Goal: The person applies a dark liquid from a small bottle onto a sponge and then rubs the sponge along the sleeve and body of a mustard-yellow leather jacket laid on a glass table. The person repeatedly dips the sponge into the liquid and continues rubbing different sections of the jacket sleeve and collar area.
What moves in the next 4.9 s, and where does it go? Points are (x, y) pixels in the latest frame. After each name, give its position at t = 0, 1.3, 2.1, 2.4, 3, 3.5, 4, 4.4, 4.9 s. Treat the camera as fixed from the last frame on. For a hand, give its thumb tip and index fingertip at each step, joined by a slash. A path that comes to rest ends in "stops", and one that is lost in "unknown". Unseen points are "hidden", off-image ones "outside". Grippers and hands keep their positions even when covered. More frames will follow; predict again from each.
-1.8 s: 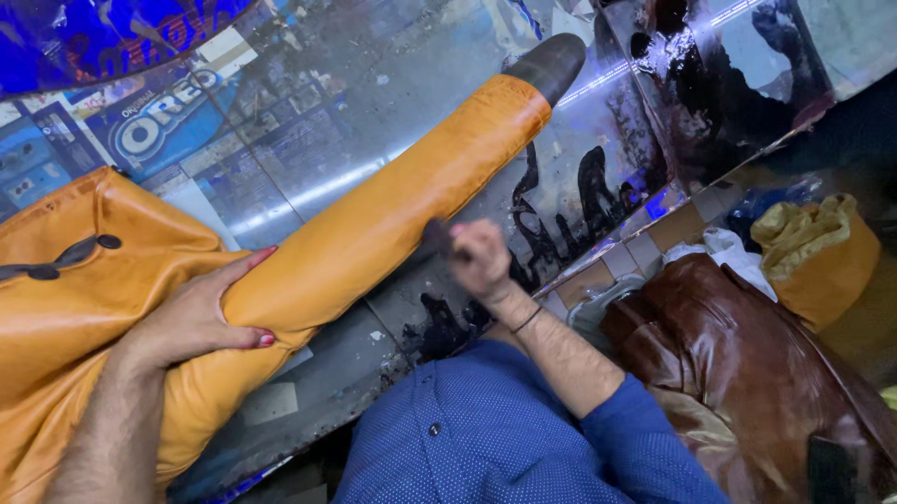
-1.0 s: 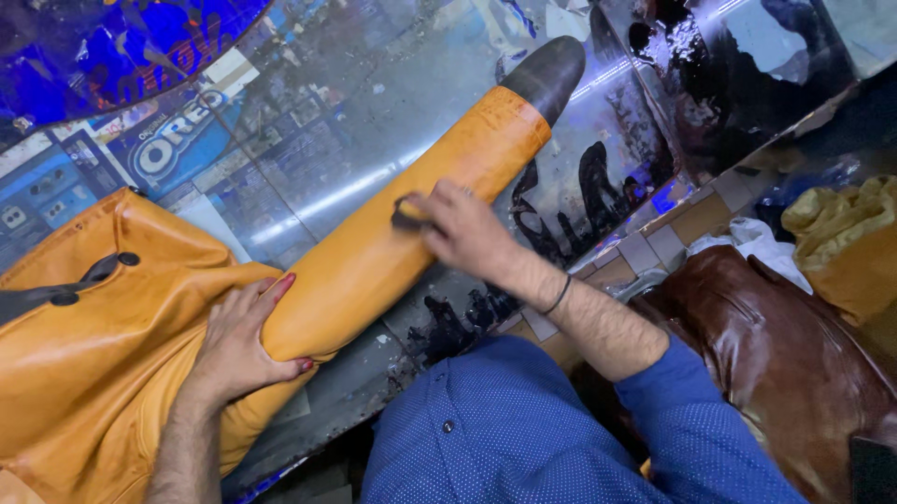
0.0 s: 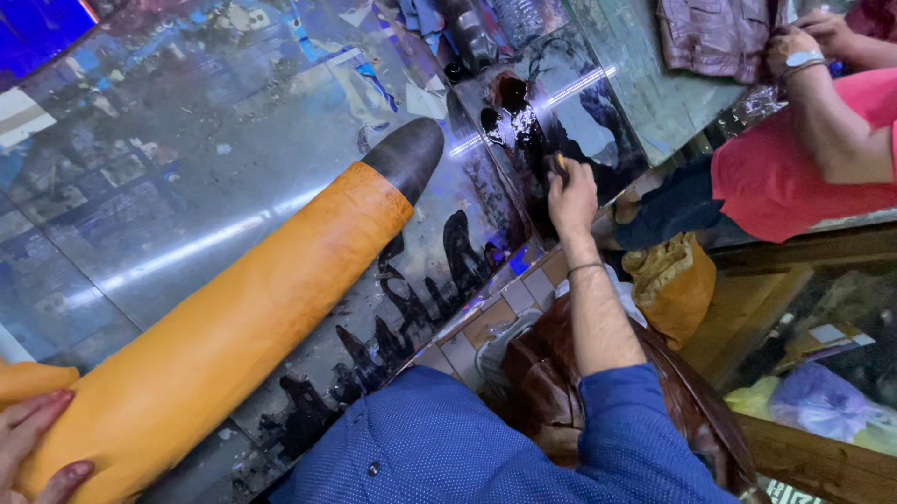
dark-stained sponge: (556, 167) (554, 189) (546, 187) (578, 201) (589, 209) (610, 160) (620, 165) (567, 186) (403, 256)
mustard-yellow leather jacket: (119, 420) (113, 433) (109, 428) (111, 425) (109, 424) (38, 406) outside outside outside
left hand: (121, 437)/(78, 367) (104, 429)/(73, 373) (96, 431)/(67, 385) (102, 420)/(73, 365) (94, 426)/(71, 385) (100, 422)/(74, 374) (105, 406)/(84, 364) (135, 429)/(102, 341) (115, 459)/(105, 341)
right hand: (559, 170)/(569, 158) (568, 184)/(557, 171) (576, 187)/(567, 173) (595, 202)/(600, 190) (591, 210)/(584, 197) (595, 165)/(604, 154) (589, 167)/(599, 157) (557, 183)/(564, 170) (419, 245)/(418, 219)

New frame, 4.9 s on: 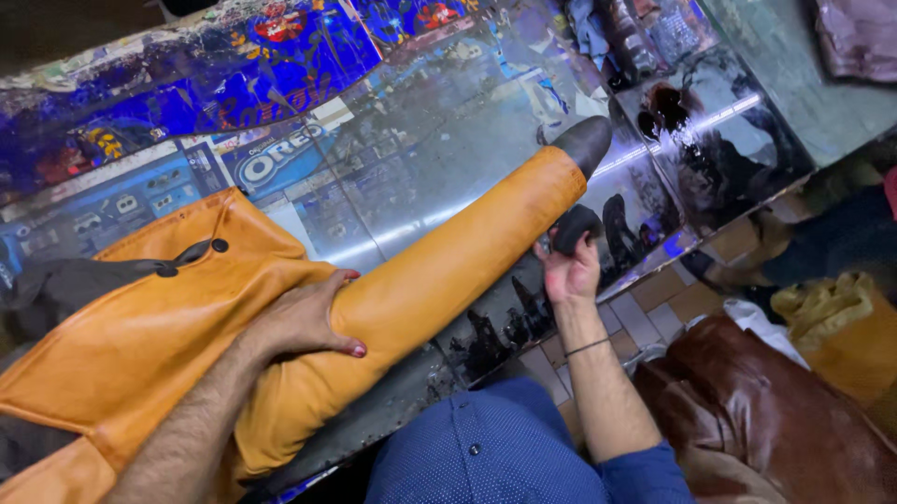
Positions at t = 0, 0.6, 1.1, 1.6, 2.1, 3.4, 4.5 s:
dark-stained sponge: (575, 228) (522, 268) (496, 228) (444, 259) (510, 165) (453, 315) (488, 212)
mustard-yellow leather jacket: (231, 322) (243, 327) (241, 331) (243, 326) (244, 328) (275, 367) (271, 365)
long dark sleeve-shaping board: (462, 252) (454, 237) (458, 241) (458, 241) (458, 241) (485, 258) (470, 278)
left hand: (358, 354)/(353, 274) (372, 363)/(350, 283) (367, 373)/(345, 294) (366, 375)/(344, 294) (365, 373)/(342, 290) (416, 393)/(397, 347) (428, 395)/(412, 346)
right hand: (592, 217)/(589, 198) (520, 266)/(528, 244) (481, 265)/(479, 251) (477, 254)/(472, 237) (495, 194)/(496, 180) (493, 294)/(484, 272) (488, 236)/(481, 223)

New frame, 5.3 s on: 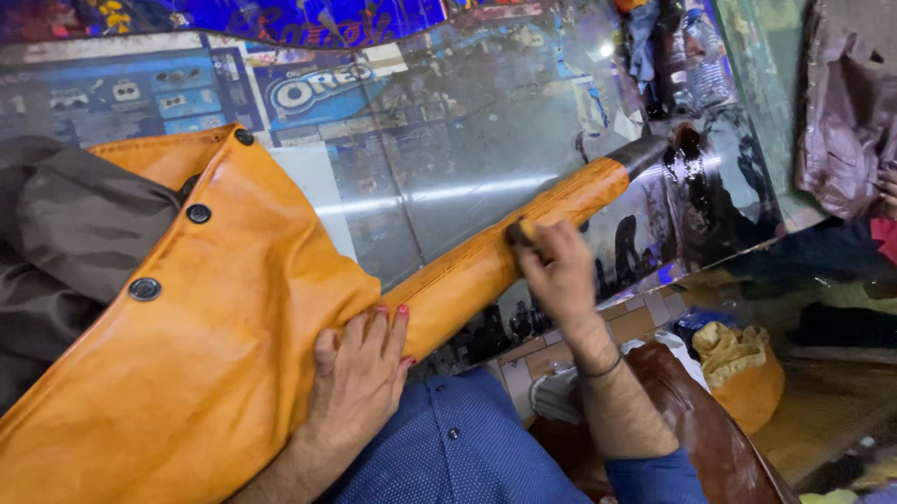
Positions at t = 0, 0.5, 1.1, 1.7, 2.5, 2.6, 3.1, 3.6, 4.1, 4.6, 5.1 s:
dark-stained sponge: (521, 235) (432, 299) (497, 277) (519, 251) (505, 280) (405, 369) (510, 267) (398, 371) (440, 278) (392, 304) (447, 317)
mustard-yellow leather jacket: (259, 315) (243, 325) (230, 331) (215, 336) (235, 304) (232, 298) (245, 306) (245, 305) (251, 319) (249, 329) (230, 325)
long dark sleeve-shaping board: (498, 252) (493, 252) (486, 252) (499, 239) (473, 255) (477, 252) (475, 263) (473, 264) (472, 255) (474, 250) (465, 259)
left hand: (411, 363)/(399, 308) (408, 375)/(364, 330) (357, 364)/(351, 319) (329, 363)/(325, 324) (340, 375)/(326, 325) (343, 378)/(327, 327) (351, 377)/(341, 330) (352, 377)/(342, 335) (358, 380)/(346, 342) (354, 388)/(345, 348) (337, 387)/(338, 344)
right hand: (510, 262)/(516, 240) (447, 303)/(441, 277) (508, 283)/(514, 265) (523, 255)/(517, 237) (488, 305)/(490, 295) (455, 337)/(453, 326) (479, 294)/(480, 282) (453, 342)/(447, 322) (433, 306)/(433, 281) (403, 329)/(386, 305) (446, 344)/(442, 321)

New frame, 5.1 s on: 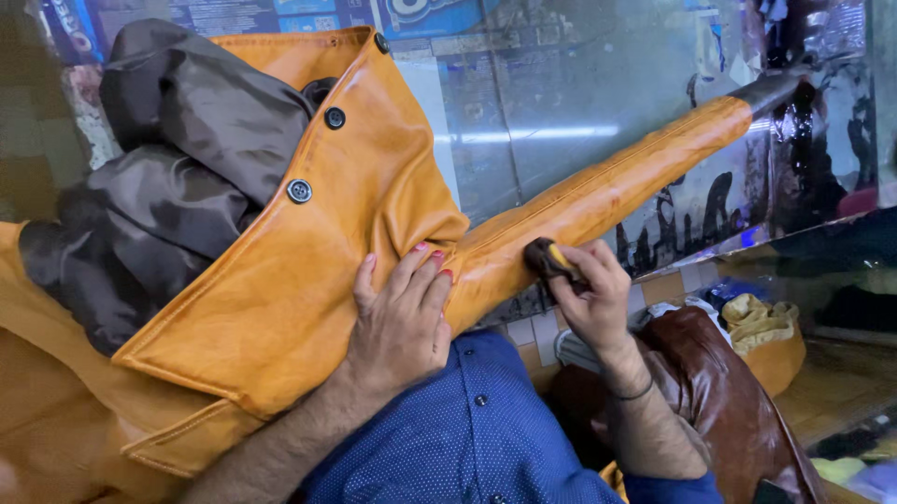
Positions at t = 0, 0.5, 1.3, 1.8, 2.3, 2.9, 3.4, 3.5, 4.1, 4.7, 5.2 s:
dark-stained sponge: (548, 259) (630, 241) (606, 177) (603, 188) (595, 192) (562, 182) (432, 244) (435, 243) (488, 226) (388, 304) (400, 230)
mustard-yellow leather jacket: (343, 245) (342, 260) (326, 222) (335, 208) (317, 216) (327, 229) (311, 238) (309, 237) (312, 239) (303, 243) (298, 240)
long dark sleeve-shaping board: (596, 199) (593, 198) (560, 171) (565, 163) (564, 170) (570, 173) (548, 173) (547, 172) (529, 175) (510, 186) (499, 191)
left hand: (444, 317)/(449, 275) (251, 365)/(146, 351) (222, 299)/(182, 272) (403, 290)/(418, 277) (430, 293)/(405, 204) (442, 304)/(387, 204) (445, 320)/(391, 211) (438, 330)/(390, 219) (332, 297)/(308, 247) (294, 287)/(288, 240) (295, 287)/(287, 238)
right hand: (542, 286)/(544, 262) (647, 248)/(631, 228) (624, 179)/(615, 154) (623, 191)/(610, 166) (615, 193)/(606, 174) (572, 185)/(562, 170) (452, 244)/(443, 218) (447, 244)/(438, 220) (499, 222)/(500, 200) (420, 283)/(406, 256) (398, 280)/(379, 249)

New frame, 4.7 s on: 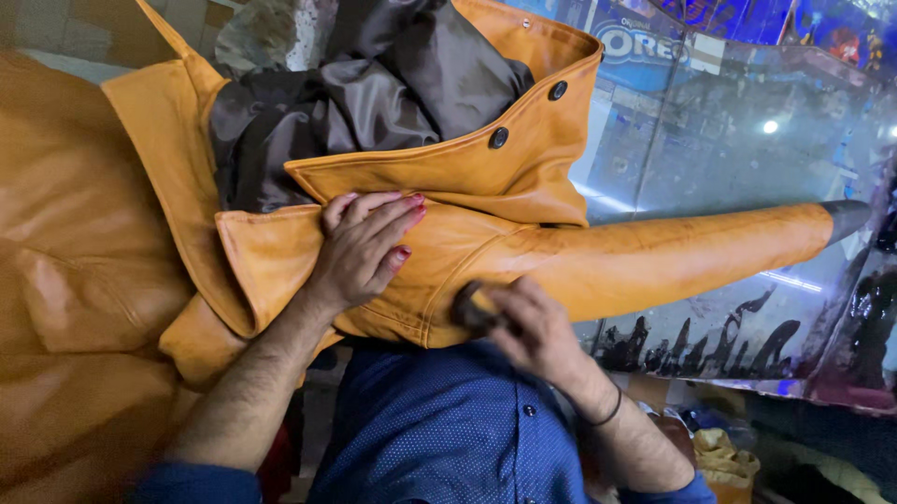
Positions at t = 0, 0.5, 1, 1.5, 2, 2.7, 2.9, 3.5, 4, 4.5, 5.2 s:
dark-stained sponge: (476, 307) (520, 246) (518, 298) (618, 282) (670, 324) (571, 279) (661, 252) (642, 305) (574, 312) (682, 309) (649, 270)
mustard-yellow leather jacket: (435, 217) (432, 213) (438, 202) (439, 205) (455, 204) (431, 191) (430, 189) (442, 196) (449, 187) (435, 194) (428, 188)
long dark sleeve-shaping board: (659, 259) (651, 260) (662, 257) (670, 261) (651, 267) (624, 255) (626, 253) (633, 262) (623, 256) (603, 244) (599, 241)
left hand: (411, 253)/(420, 208) (411, 253)/(420, 206) (408, 254)/(417, 208) (404, 249)/(413, 207) (427, 260)/(418, 242) (396, 242)/(390, 236) (394, 241)/(389, 235) (393, 273)/(399, 253) (391, 319)/(406, 267) (354, 325)/(367, 206) (340, 321)/(354, 205)
right hand: (513, 300)/(517, 271) (493, 288)/(495, 254) (538, 291)/(548, 267) (619, 280)/(634, 265) (637, 329)/(656, 323) (588, 297)/(608, 276) (613, 271)/(637, 248) (593, 314)/(615, 302) (587, 324)/(607, 314) (668, 320)/(689, 311) (651, 279)/(664, 257)

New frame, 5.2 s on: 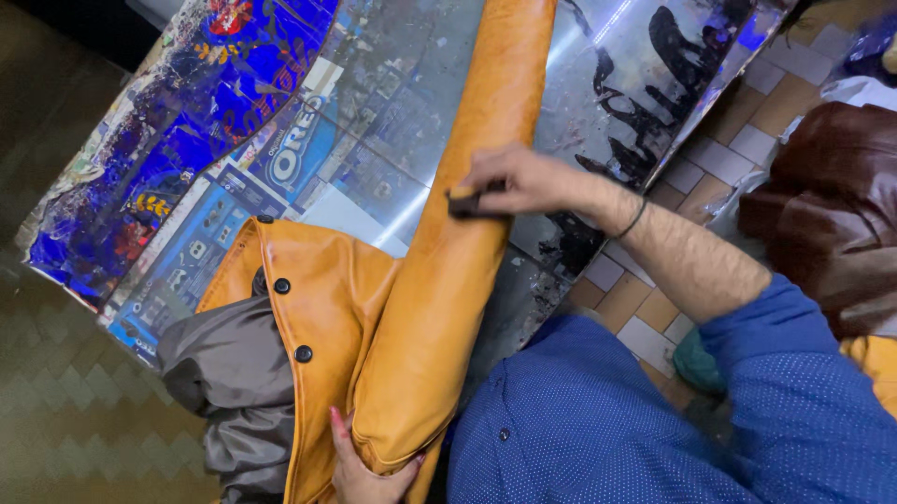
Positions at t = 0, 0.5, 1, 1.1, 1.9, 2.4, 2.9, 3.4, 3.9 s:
dark-stained sponge: (467, 202) (482, 269) (470, 179) (466, 218) (434, 320) (448, 201) (443, 333) (472, 216) (472, 184)
mustard-yellow leather jacket: (350, 336) (351, 338) (351, 336) (351, 335) (336, 337) (338, 336) (341, 339) (343, 341) (332, 336)
long dark sleeve-shaping board: (474, 189) (473, 192) (475, 195) (476, 187) (457, 180) (457, 182) (462, 176) (454, 183) (442, 195)
left hand: (418, 459)/(327, 409) (421, 461)/(328, 411) (424, 460)/(334, 411) (421, 461)/(331, 408) (360, 458)/(312, 384) (366, 459)/(313, 384) (365, 458)/(312, 383) (357, 460)/(307, 387) (354, 455)/(303, 385)
right hand: (478, 201)/(459, 183) (507, 260)/(488, 240) (478, 217)/(460, 193) (484, 250)/(460, 223) (465, 270)/(447, 260) (452, 253)/(431, 231) (467, 289)/(449, 290) (486, 234)/(468, 230) (502, 185)/(487, 171)

